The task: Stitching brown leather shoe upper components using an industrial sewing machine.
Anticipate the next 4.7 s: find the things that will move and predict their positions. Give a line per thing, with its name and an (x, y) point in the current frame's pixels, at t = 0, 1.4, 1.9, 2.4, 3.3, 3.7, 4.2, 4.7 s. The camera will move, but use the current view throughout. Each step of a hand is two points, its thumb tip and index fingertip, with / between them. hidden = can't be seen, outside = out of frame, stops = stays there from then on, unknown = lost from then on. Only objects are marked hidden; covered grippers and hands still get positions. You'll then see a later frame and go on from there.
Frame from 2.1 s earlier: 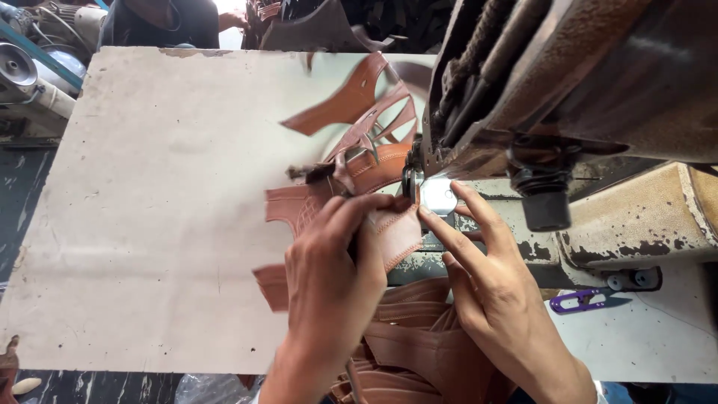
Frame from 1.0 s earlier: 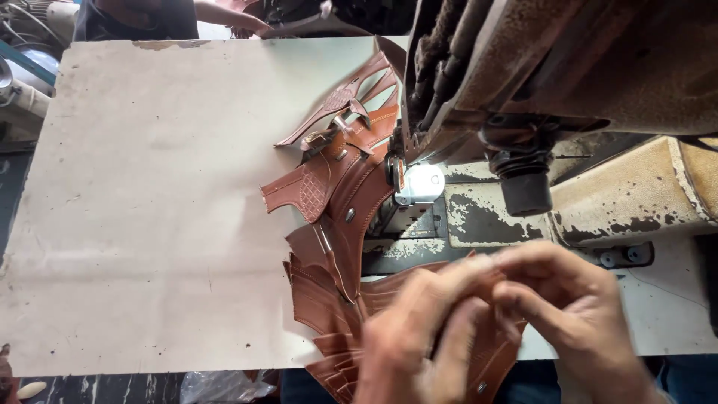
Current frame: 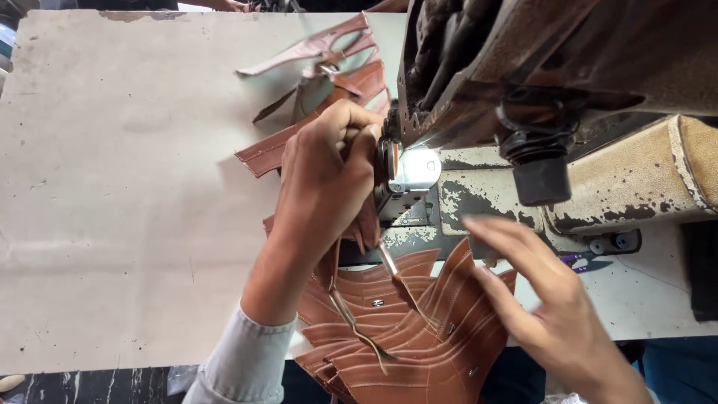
brown leather shoe upper: (365, 213) (326, 106) stops
brown leather shoe upper: (432, 342) (378, 222) (376, 175) (299, 141) stops
brown leather shoe upper: hidden hidden (428, 345) (482, 330) (380, 218) (383, 183) stops
left hand: (368, 128)/(374, 129) (355, 194)/(367, 182) (364, 155)/(372, 139) (468, 324)/(458, 287) (357, 192)/(366, 182) (361, 148)/(372, 141) (376, 136)/(388, 121) (378, 136)/(389, 122)
right hand: (478, 281)/(463, 234) (431, 245)/(399, 193) (475, 294)/(472, 243) (499, 334)/(495, 311) (425, 240)/(399, 189) (445, 241)/(406, 186) (575, 279)/(567, 234) unknown

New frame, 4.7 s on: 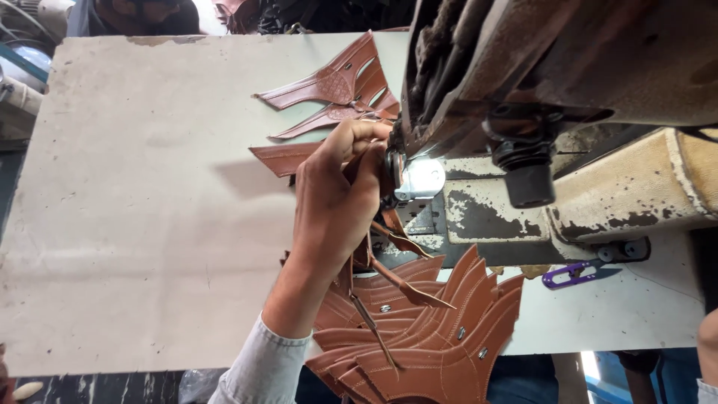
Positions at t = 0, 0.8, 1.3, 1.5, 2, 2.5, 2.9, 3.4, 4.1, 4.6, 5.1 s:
brown leather shoe upper: (379, 196) (386, 213) (382, 220) (385, 212) (368, 199) (322, 235) (322, 235) (322, 235) (322, 235) hidden hidden
brown leather shoe upper: (443, 353) (443, 353) (443, 353) (443, 353) (443, 353) (493, 334) (370, 245) (362, 207) (359, 184) (320, 214) (320, 214)
brown leather shoe upper: hidden hidden hidden hidden hidden hidden hidden hidden (421, 356) (481, 312) (413, 330)
left hand: (374, 147)/(385, 133) (375, 186)/(378, 165) (374, 198)/(378, 185) (373, 188)/(378, 177) (364, 161)/(379, 147) (481, 334)/(457, 294) (359, 227)/(360, 201) (341, 184)/(351, 171) (386, 225)/(337, 148) (480, 345)/(461, 281) (393, 320)/(394, 281)

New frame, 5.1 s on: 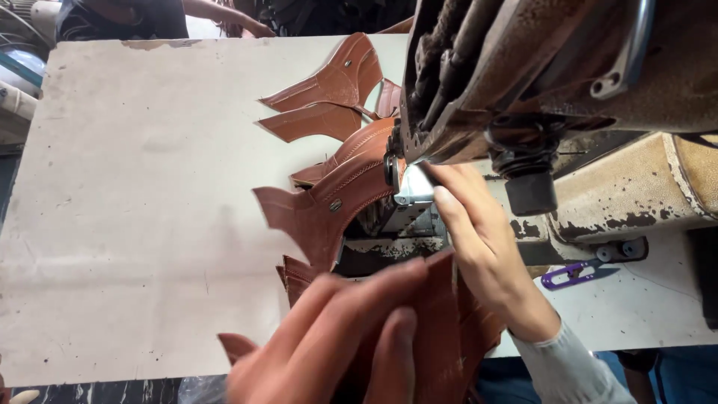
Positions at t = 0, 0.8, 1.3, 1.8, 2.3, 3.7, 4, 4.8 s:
brown leather shoe upper: (421, 320) (381, 208) (374, 179) (342, 217) (342, 217) hidden hidden hidden
brown leather shoe upper: hidden hidden (426, 354) (465, 313) (395, 222) (321, 174) stops
brown leather shoe upper: hidden hidden hidden hidden (422, 342) (395, 224) (392, 207) (342, 218)
brown leather shoe upper: hidden hidden hidden hidden hidden (428, 339) (428, 339) (472, 317)
left hand: (403, 308)/(404, 268) (364, 180)/(375, 162) (384, 167)/(378, 161) (461, 299)/(454, 256) (377, 194)/(374, 190) (372, 208)/(382, 188) (368, 185)/(380, 167) (458, 304)/(452, 282)
right hand: (443, 193)/(424, 161) (452, 245)/(410, 193) (487, 334)/(490, 285) (469, 275)/(459, 265) (437, 252)/(410, 200) (436, 236)/(414, 196) (441, 244)/(414, 194) (491, 298)/(497, 286)

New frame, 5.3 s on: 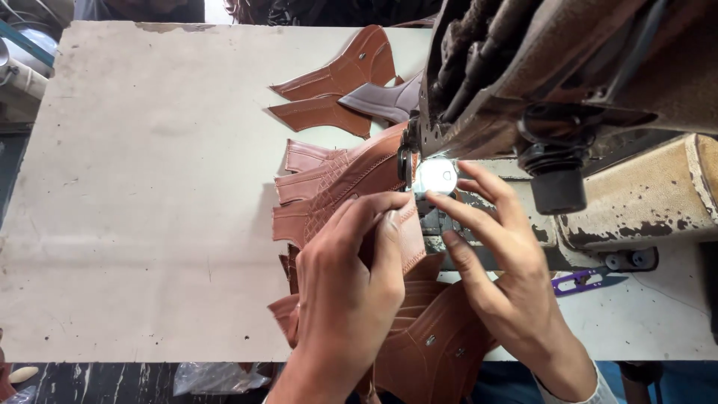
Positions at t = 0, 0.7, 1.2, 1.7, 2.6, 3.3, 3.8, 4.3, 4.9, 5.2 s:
brown leather shoe upper: (406, 233) (391, 183) (348, 216) (348, 216) hidden hidden hidden hidden hidden hidden
brown leather shoe upper: (432, 348) (432, 348) (462, 322) (399, 229) (387, 180) (350, 207) (350, 207) hidden hidden hidden
brown leather shoe upper: hidden hidden hidden hidden (427, 352) (463, 291) (404, 221) (396, 179) (358, 209) (358, 209)
brown leather shoe upper: hidden hidden hidden hidden hidden hidden hidden (426, 340) (473, 317) (467, 292)
left hand: (387, 218)/(396, 195) (381, 147)/(388, 141) (440, 281)/(442, 262) (383, 203)/(388, 193) (385, 143)/(396, 142) (451, 261)/(453, 234) (385, 195)/(390, 188) (392, 137)/(401, 139) (457, 297)/(455, 268) (454, 273)/(455, 234)
right hand: (447, 237)/(430, 193) (459, 247)/(439, 194) (470, 306)/(470, 294) (444, 234)/(424, 193) (496, 290)/(488, 262) (483, 255)/(467, 247) (450, 248)/(424, 195) (469, 250)/(454, 196) (481, 304)/(490, 271) (469, 266)/(460, 252)

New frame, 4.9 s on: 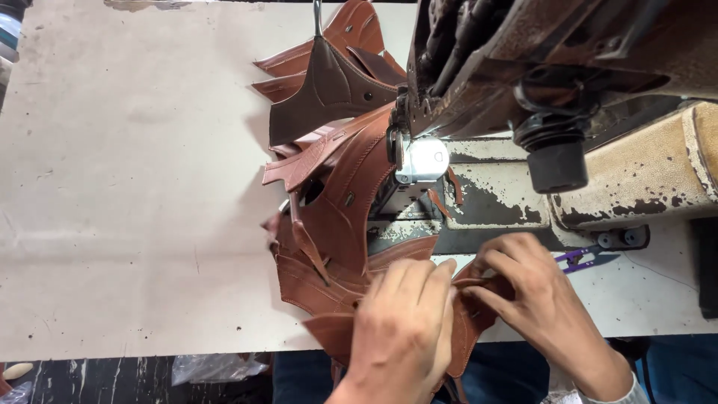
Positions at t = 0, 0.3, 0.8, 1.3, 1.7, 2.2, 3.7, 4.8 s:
brown leather shoe upper: (466, 309) (459, 285) (401, 208) (384, 175) (349, 211) (349, 211) hidden hidden
brown leather shoe upper: hidden hidden hidden (442, 337) (458, 331) (435, 240) (385, 153) (340, 148)
brown leather shoe upper: hidden hidden hidden hidden hidden hidden (439, 339) (409, 215)
left hand: (448, 289)/(446, 259) (444, 266)/(444, 225) (383, 182)/(385, 176) (383, 121)/(391, 121) (433, 238)/(439, 225) (416, 226)/(422, 198) (371, 131)/(386, 115) (392, 194)/(395, 176)
right hand: (474, 293)/(483, 260) (461, 256)/(452, 242) (448, 239)/(418, 186) (469, 252)/(466, 185) (527, 323)/(538, 307) (477, 202)/(463, 173) (464, 243)/(443, 181) (459, 234)/(431, 185)

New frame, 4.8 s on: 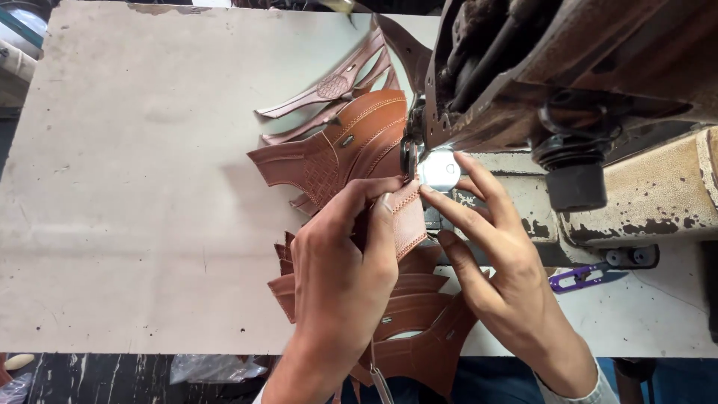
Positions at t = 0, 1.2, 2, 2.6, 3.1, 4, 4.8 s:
brown leather shoe upper: (402, 219) (351, 163) (351, 163) (351, 163) hidden hidden hidden
brown leather shoe upper: (426, 348) (496, 303) (419, 204) (374, 197) (374, 197) hidden hidden
brown leather shoe upper: hidden hidden (398, 318) (454, 326) (414, 237) (396, 171) (355, 191)
brown leather shoe upper: hidden hidden hidden hidden (426, 298) (426, 298) (433, 251)
left hand: (385, 198)/(390, 181) (492, 328)/(482, 266) (390, 173)/(405, 153) (455, 259)/(466, 243) (389, 230)/(397, 204) (381, 154)/(407, 136) (425, 238)/(430, 214)
right hand: (452, 240)/(425, 190) (498, 280)/(491, 275) (462, 251)/(440, 189) (437, 340)/(438, 307) (469, 231)/(460, 193) (450, 252)/(453, 190) (490, 223)/(474, 206)

